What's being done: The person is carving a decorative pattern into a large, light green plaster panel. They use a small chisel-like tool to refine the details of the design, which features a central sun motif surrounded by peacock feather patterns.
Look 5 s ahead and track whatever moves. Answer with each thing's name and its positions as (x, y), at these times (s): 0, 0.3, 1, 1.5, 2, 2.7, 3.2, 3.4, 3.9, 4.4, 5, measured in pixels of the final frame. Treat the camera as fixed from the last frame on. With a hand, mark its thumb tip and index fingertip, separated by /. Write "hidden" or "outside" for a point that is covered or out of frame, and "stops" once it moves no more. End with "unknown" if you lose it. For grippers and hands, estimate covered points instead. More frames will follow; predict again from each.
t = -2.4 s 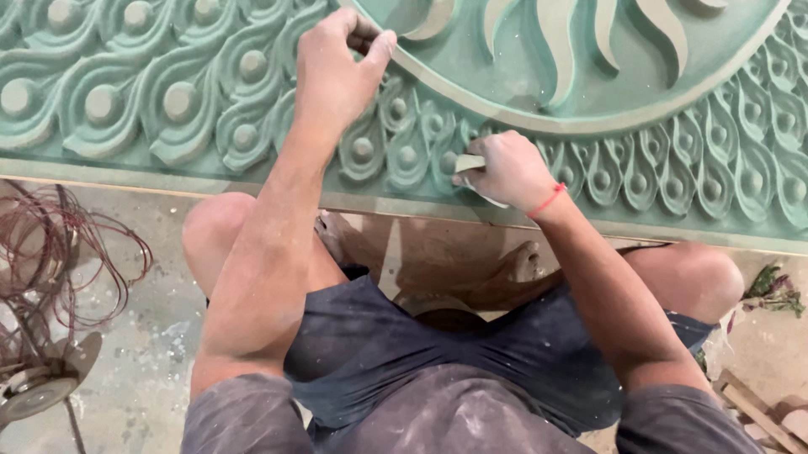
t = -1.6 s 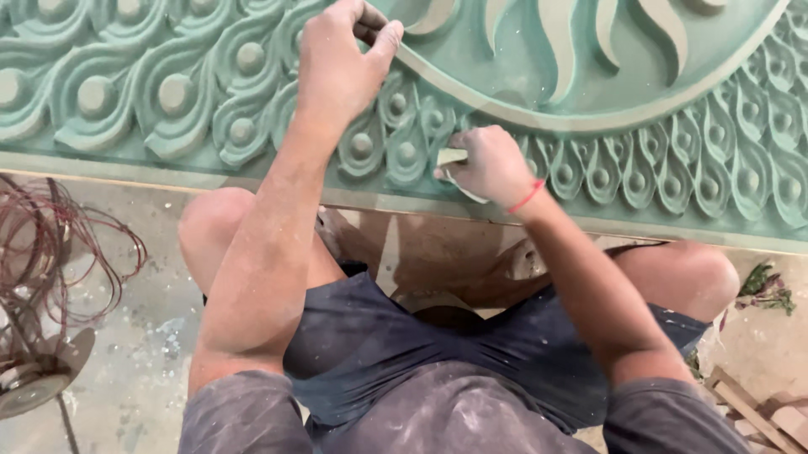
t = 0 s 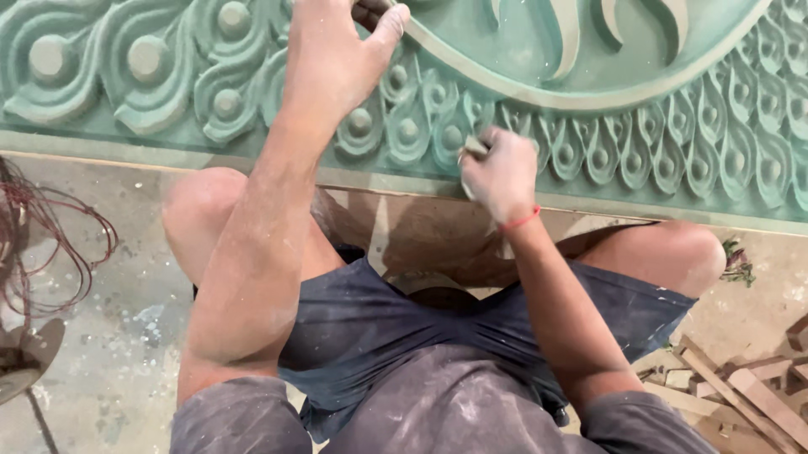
small folded pale sandpaper piece: (476, 146) (473, 100) (476, 95) (488, 85) (465, 85) (472, 74) (457, 97) (464, 88) (456, 120) (454, 149) (463, 104)
right hand: (467, 143)/(480, 143) (461, 109)/(479, 112) (461, 98)/(480, 106) (469, 86)/(491, 94) (452, 101)/(469, 93) (459, 85)/(478, 85) (451, 98)/(468, 84) (446, 98)/(462, 86) (448, 123)/(460, 106) (441, 151)/(462, 146) (441, 114)/(464, 109)

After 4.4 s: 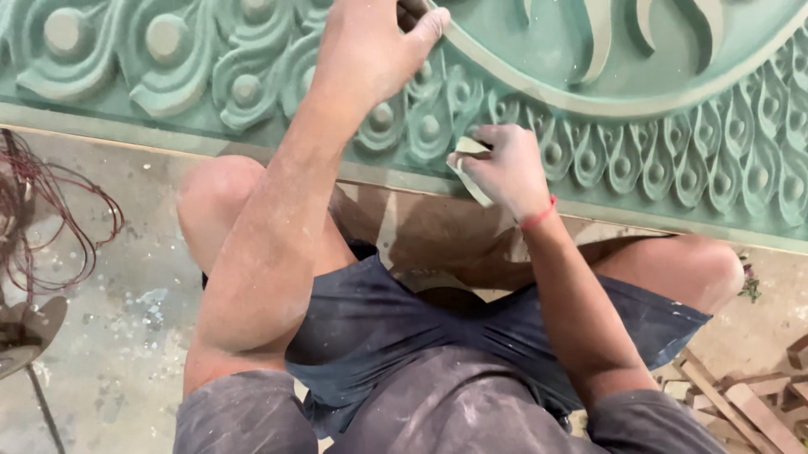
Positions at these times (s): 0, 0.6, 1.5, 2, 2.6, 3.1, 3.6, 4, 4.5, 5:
small folded pale sandpaper piece: (470, 148) (482, 102) (484, 74) (511, 55) (492, 112) (484, 143) (470, 139) (478, 141) (464, 157) (473, 142)
right hand: (457, 148)/(478, 145) (459, 111)/(482, 107) (464, 81)/(487, 76) (496, 51)/(513, 52) (478, 115)/(494, 116) (466, 152)/(481, 146) (467, 149)/(467, 139) (481, 148)/(476, 144) (479, 161)/(470, 155) (462, 155)/(469, 144)

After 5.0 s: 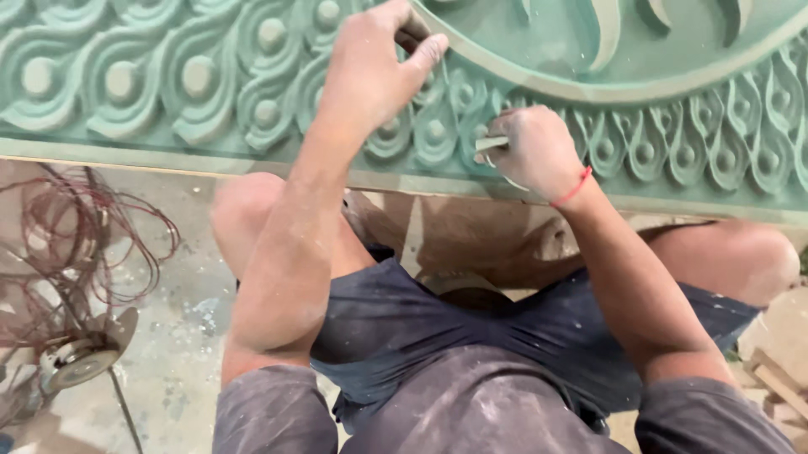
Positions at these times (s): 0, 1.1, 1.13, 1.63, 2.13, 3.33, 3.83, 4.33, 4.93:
small folded pale sandpaper piece: (491, 143) (494, 109) (496, 106) (501, 96) (500, 91) (492, 118) (490, 107) (479, 83) (470, 117)
left hand: (442, 42)/(426, 38) (435, 31)/(417, 30) (435, 31)/(417, 30) (427, 28)/(408, 31) (435, 21)/(414, 18) unknown
right hand: (481, 156)/(487, 145) (482, 111)/(502, 98) (480, 111)/(500, 96) (480, 103)/(499, 94) (486, 104)/(506, 84) (476, 117)/(499, 117) (471, 104)/(491, 104) (471, 89)/(485, 89) (456, 114)/(470, 113)

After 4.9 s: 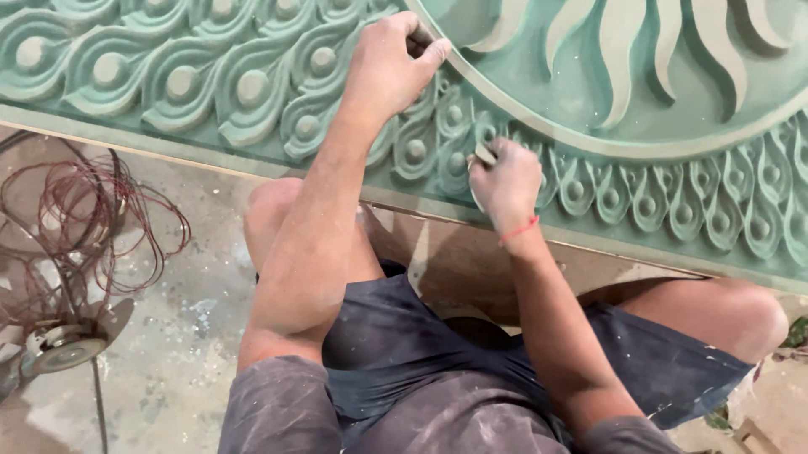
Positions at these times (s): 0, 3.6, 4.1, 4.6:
small folded pale sandpaper piece: (485, 155) hidden (471, 157) (465, 151)

